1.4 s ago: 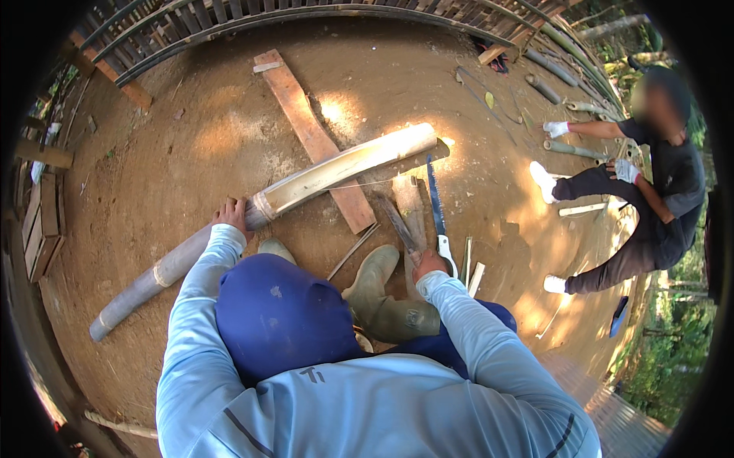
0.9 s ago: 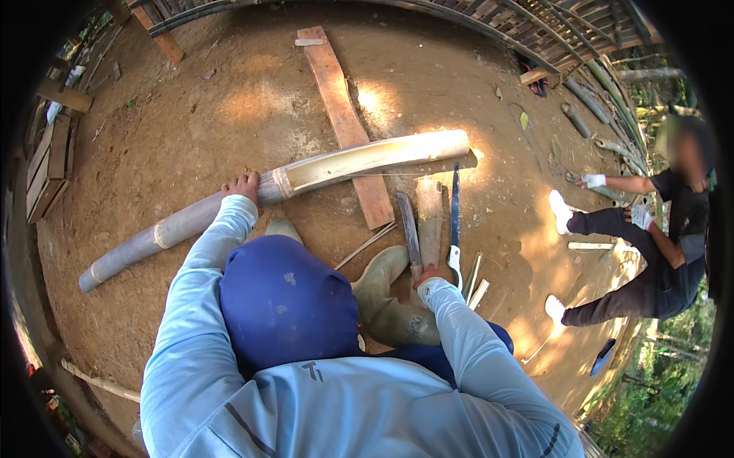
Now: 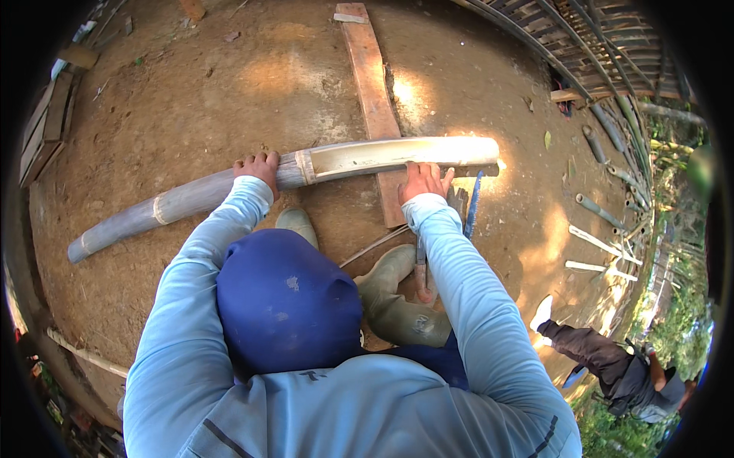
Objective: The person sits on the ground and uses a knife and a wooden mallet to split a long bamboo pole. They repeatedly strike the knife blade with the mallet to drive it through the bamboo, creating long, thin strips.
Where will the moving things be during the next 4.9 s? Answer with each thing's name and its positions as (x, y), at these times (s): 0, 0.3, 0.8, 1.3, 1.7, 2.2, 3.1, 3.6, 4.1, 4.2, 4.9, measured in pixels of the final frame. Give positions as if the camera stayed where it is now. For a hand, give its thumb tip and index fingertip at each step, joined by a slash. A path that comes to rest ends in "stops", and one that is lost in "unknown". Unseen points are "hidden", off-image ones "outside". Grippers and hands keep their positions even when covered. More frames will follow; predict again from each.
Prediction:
long bamboo pole with a cut-open section: (292, 169) (290, 172) (290, 172) (294, 168) (292, 163) (291, 161) (331, 172) (328, 171) (322, 172) stops
dark-bladed machete: (421, 256) (421, 256) (421, 256) (422, 241) (422, 239) (421, 238) (435, 209) (405, 186) (459, 173) (447, 173) (400, 170)
left hand: (269, 186)/(272, 159) (270, 186)/(272, 160) (270, 186)/(272, 160) (271, 190)/(272, 155) (269, 187)/(271, 150) (266, 185)/(272, 150) (310, 194)/(307, 157) stops
right hand: (402, 184)/(412, 163) (396, 155)/(391, 155) (318, 209)/(313, 221) (403, 278)/(419, 260) (409, 271)/(427, 260) (413, 272)/(426, 266) (424, 248)/(432, 241) (400, 227)/(401, 219) (452, 214)/(452, 208) (441, 213)/(440, 208) (409, 211)/(403, 200)

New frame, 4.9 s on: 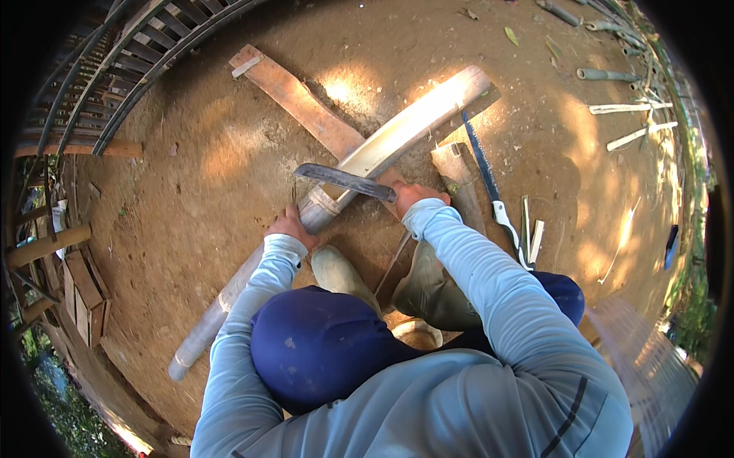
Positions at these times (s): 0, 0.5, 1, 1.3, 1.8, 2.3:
dark-bladed machete: (357, 184) (465, 120) (424, 161) (387, 194) (405, 181) (428, 175)
right hand: (410, 201)/(400, 192) (486, 154)/(488, 151) (462, 196)/(461, 186) (440, 213)/(436, 203) (454, 203)/(451, 193) (476, 193)/(475, 185)

